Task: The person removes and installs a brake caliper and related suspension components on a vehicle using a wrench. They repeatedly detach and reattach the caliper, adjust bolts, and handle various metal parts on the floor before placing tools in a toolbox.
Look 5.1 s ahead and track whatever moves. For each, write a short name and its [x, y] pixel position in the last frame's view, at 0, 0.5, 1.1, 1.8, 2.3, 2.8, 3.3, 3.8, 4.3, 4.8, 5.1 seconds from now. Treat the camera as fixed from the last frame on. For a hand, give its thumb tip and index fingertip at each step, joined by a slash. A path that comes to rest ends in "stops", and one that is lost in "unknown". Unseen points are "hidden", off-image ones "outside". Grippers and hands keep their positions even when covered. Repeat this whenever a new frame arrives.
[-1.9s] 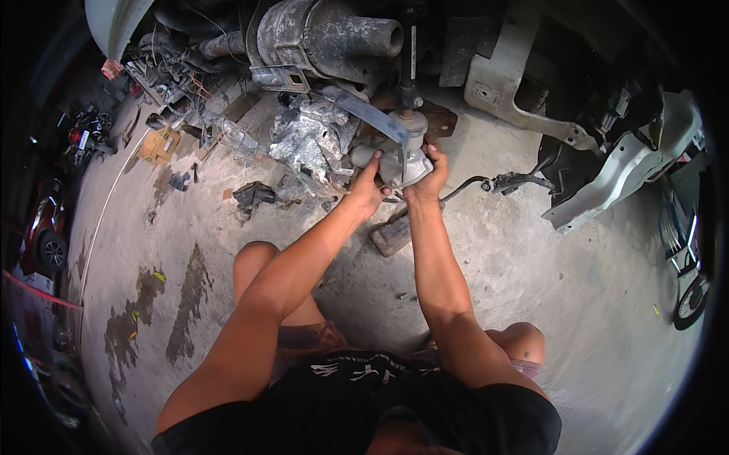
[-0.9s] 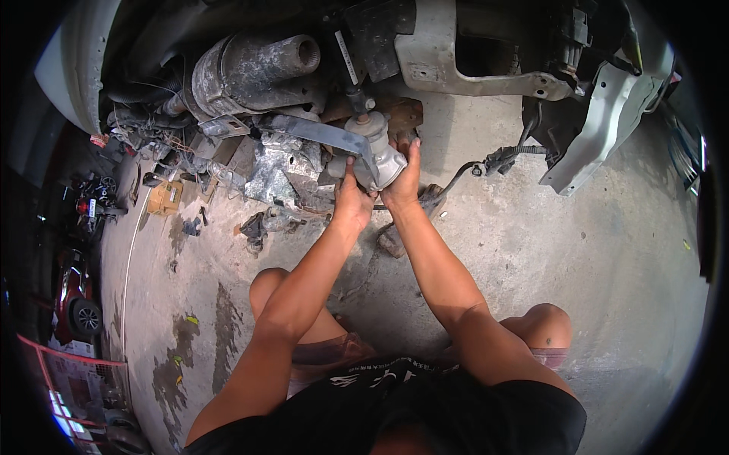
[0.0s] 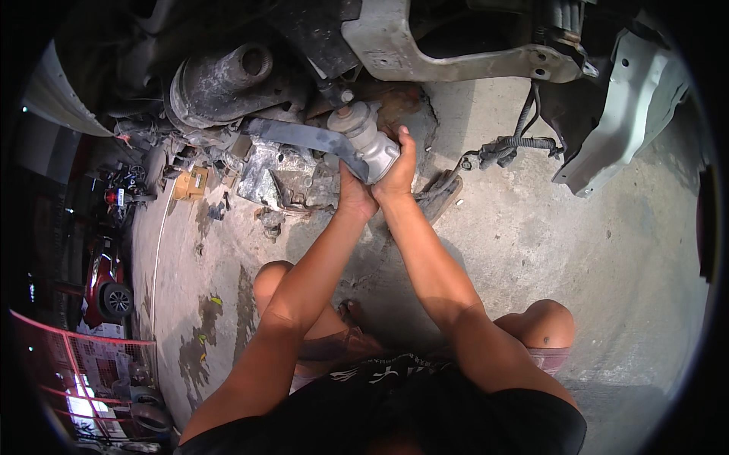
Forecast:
silver gear housing with bracket and black jointed shaft: [366, 144] [401, 132] [407, 137] [384, 135] [373, 138] [376, 137] [399, 135] [412, 121] [393, 143] [383, 140] [386, 140]
left hand: [344, 146]/[371, 137] [367, 135]/[385, 123] [375, 138]/[398, 121] [351, 140]/[371, 120] [344, 144]/[365, 121] [347, 142]/[366, 119] [365, 137]/[381, 123] [375, 133]/[395, 125] [359, 137]/[383, 125] [351, 139]/[376, 121] [351, 138]/[377, 120]
right hand: [408, 128]/[387, 121] [440, 118]/[421, 113] [418, 123]/[419, 125] [429, 209]/[439, 154] [439, 230]/[452, 211] [436, 229]/[446, 210] [447, 186]/[443, 169] [421, 188]/[441, 138] [380, 183]/[418, 128] [389, 181]/[410, 129] [396, 186]/[413, 126]

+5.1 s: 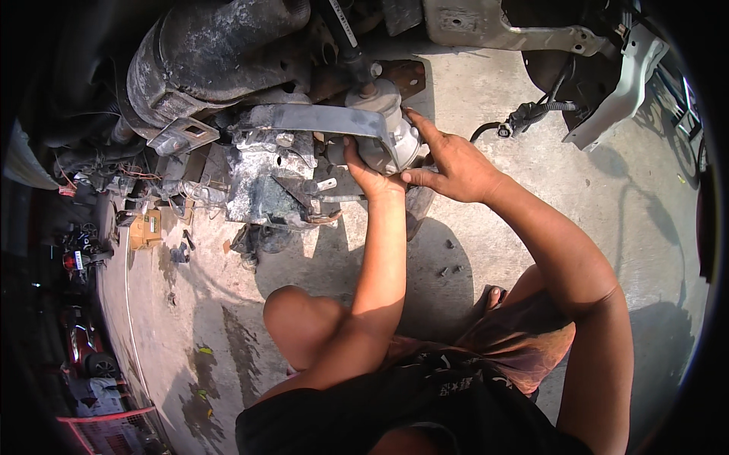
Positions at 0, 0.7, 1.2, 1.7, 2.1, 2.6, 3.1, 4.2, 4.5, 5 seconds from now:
silver gear housing with bracket and black jointed shaft: [384, 131] [385, 130] [385, 131] [384, 131] [389, 131] [401, 123] [408, 119] [389, 131] [383, 128] [383, 129]
left hand: [342, 135]/[364, 112] [345, 136]/[364, 112] [344, 136]/[365, 114] [342, 136]/[365, 115] [346, 135]/[367, 113] [368, 129]/[379, 117] [367, 125]/[377, 116] [344, 135]/[360, 114] stops
right hand: [409, 177]/[413, 111] [406, 181]/[419, 119] [405, 183]/[417, 117] [403, 182]/[415, 121] [409, 180]/[416, 117] [443, 180]/[439, 109] [437, 182]/[439, 146] [440, 209]/[435, 189] [444, 220]/[437, 199] [446, 219]/[440, 197]

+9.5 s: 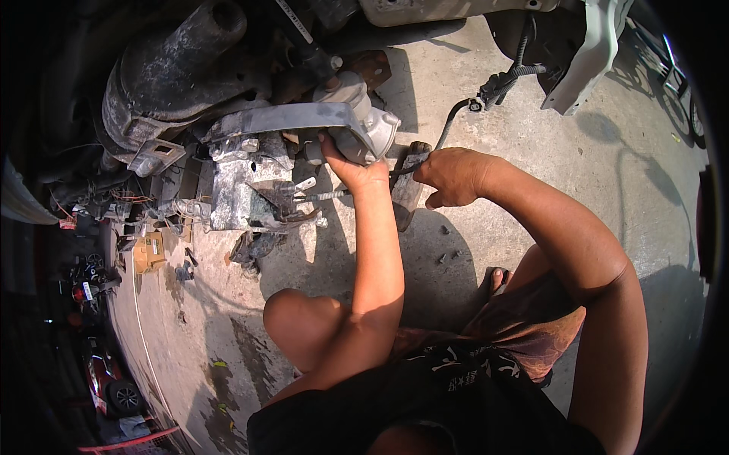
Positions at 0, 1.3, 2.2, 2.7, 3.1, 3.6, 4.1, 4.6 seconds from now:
silver gear housing with bracket and black jointed shaft: [359, 122] [371, 119] [342, 129] [328, 131] [319, 137] [315, 141] [331, 150] [347, 146]
left hand: [314, 133]/[331, 111] [317, 145]/[343, 109] [297, 140]/[310, 117] [315, 139]/[331, 130] [309, 146]/[324, 141] [290, 148]/[306, 136] [299, 154]/[314, 138] [306, 155]/[319, 141]

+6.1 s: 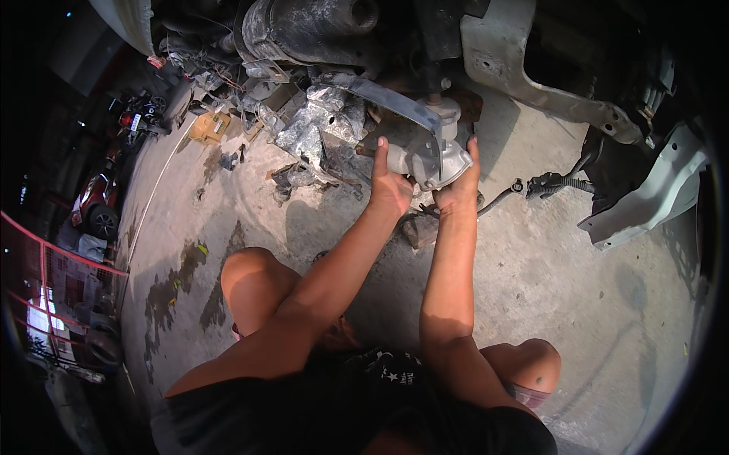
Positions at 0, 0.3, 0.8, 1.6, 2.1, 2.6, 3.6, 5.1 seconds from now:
silver gear housing with bracket and black jointed shaft: [439, 154] [460, 157] [452, 173] [427, 211] [401, 249] [384, 258] [345, 264] [302, 254]
left hand: [380, 138]/[401, 137] [412, 148]/[429, 154] [418, 175]/[420, 174] [382, 218]/[380, 207] [366, 244]/[366, 236] [358, 248]/[359, 243] [328, 244]/[328, 238] [291, 245]/[288, 231]
right hand: [473, 138]/[439, 131] [497, 136]/[465, 131] [501, 144]/[475, 132] [455, 197]/[429, 155] [398, 177]/[397, 186] [468, 145]/[408, 123] [404, 181]/[402, 191] [429, 74]/[430, 59]

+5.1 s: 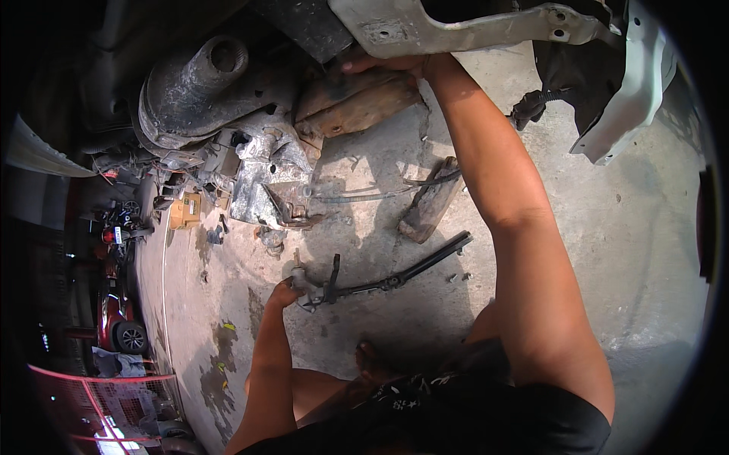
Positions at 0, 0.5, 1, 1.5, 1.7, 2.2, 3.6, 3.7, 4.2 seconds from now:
left hand: [305, 290]/[297, 277] [268, 305]/[263, 288] [275, 302]/[273, 288] [278, 300]/[273, 284] [279, 301]/[275, 284] [279, 302]/[274, 283] [286, 310]/[281, 284] [288, 313]/[283, 282] [286, 323]/[284, 291]
right hand: [348, 70]/[344, 54] [364, 122]/[349, 103] [346, 109]/[331, 98] [356, 95]/[343, 86] [359, 94]/[345, 84] [365, 94]/[351, 86] [331, 32]/[330, 17] [293, 14]/outside outside

